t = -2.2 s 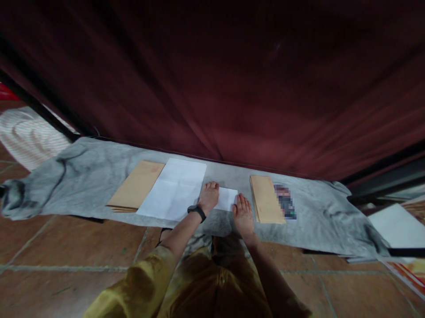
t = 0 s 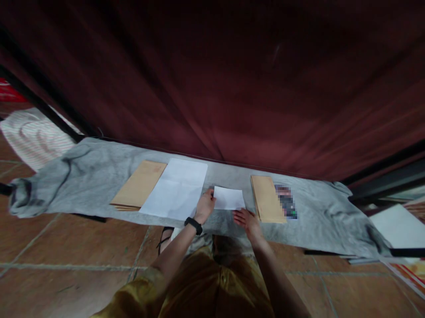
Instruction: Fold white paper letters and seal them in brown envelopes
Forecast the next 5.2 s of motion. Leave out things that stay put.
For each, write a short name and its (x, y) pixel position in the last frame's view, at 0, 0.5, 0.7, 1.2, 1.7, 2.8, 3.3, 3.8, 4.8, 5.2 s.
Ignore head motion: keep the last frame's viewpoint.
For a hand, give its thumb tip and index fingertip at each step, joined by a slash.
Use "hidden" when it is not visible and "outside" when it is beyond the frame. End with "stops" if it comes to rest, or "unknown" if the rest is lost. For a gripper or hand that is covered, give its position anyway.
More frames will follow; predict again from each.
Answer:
brown envelope: (139, 184) (139, 184) (139, 184) (139, 184) (139, 184) (143, 183) (142, 181) (123, 172) (178, 189) (171, 189)
left hand: (213, 200)/(215, 194) (214, 199)/(214, 192) (215, 199)/(215, 194) (229, 226)/(223, 209) (226, 228)/(220, 209) (136, 189)/(117, 186) (129, 196)/(118, 195) (115, 187)/(106, 192) (192, 202)/(187, 204) (187, 199)/(180, 204)
right hand: (241, 208)/(239, 212) (227, 215)/(226, 203) (225, 218)/(224, 205) (228, 219)/(225, 205) (232, 219)/(236, 206) (218, 207)/(219, 194) (218, 206)/(220, 194) unknown

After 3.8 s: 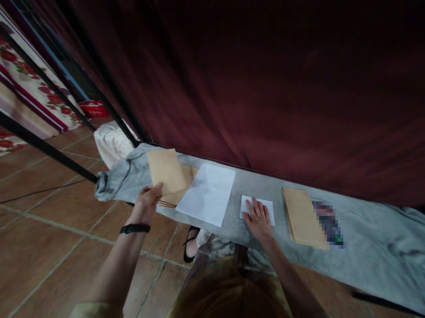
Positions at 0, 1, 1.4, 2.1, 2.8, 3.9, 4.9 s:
brown envelope: (167, 172) (209, 192) (203, 191) stops
left hand: (162, 185)/(155, 188) (221, 206)/(216, 207) (217, 203)/(211, 206) (259, 227)/(251, 208) (256, 227)/(250, 212) (252, 210)/(250, 198) (259, 234)/(255, 214)

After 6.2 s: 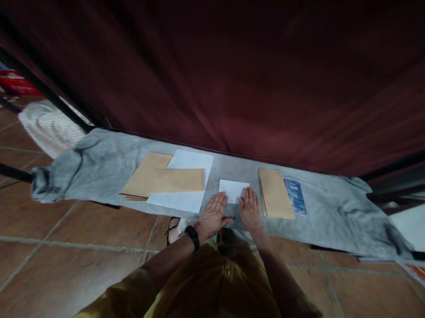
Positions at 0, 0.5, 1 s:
left hand: (232, 221)/(228, 198) (230, 218)/(227, 198) (215, 197)/(215, 180)
right hand: (242, 201)/(246, 189) (234, 203)/(235, 192) (236, 203)/(238, 191)

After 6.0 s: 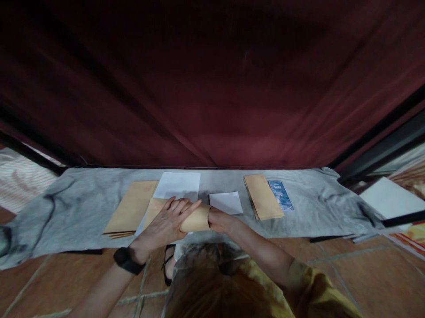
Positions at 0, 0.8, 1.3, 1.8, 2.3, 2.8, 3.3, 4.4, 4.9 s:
folded white paper letter: (226, 203) (225, 203) (225, 203) (225, 203) (219, 202) (216, 208) (213, 203) (222, 201) hidden
brown envelope: (179, 216) (170, 213) (172, 211) (173, 211) (172, 210) (171, 211) (177, 208) (196, 205) (201, 204)
left hand: (184, 227)/(199, 202) (177, 224)/(184, 196) (179, 222)/(186, 194) (179, 223)/(186, 194) (179, 222)/(187, 194) (180, 221)/(186, 194) (185, 220)/(192, 192) (201, 219)/(209, 192) (204, 219)/(211, 192)

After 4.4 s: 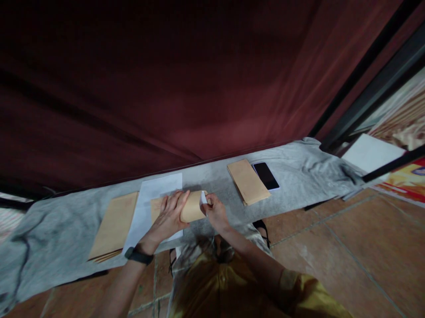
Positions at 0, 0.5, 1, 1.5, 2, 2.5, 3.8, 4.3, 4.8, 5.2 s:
brown envelope: (178, 208) (183, 207) (192, 197) (203, 194) (203, 195) (202, 194) (201, 194) (201, 195) (201, 193) (199, 189)
left hand: (187, 221)/(188, 193) (190, 221)/(190, 193) (205, 225)/(200, 219) (214, 216)/(204, 209) (207, 218)/(200, 208) unknown
right hand: (205, 205)/(203, 201) (207, 206)/(203, 204) (211, 201)/(214, 204) (216, 209)/(218, 207) (218, 207)/(222, 205) (216, 210)/(219, 208) (211, 214)/(206, 207) (214, 211)/(208, 205) unknown

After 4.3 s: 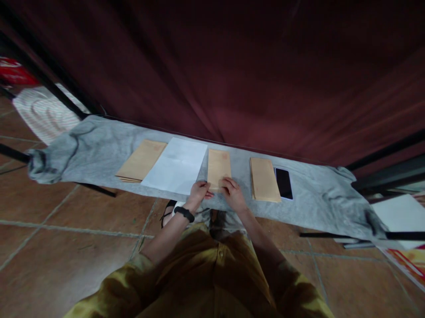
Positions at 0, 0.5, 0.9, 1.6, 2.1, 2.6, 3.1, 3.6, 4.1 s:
left hand: (213, 182)/(212, 186) (213, 181)/(212, 183) (210, 183)/(210, 182) (211, 183)/(208, 178) (211, 186)/(211, 179) (213, 189)/(213, 180) (216, 192)/(215, 182) stops

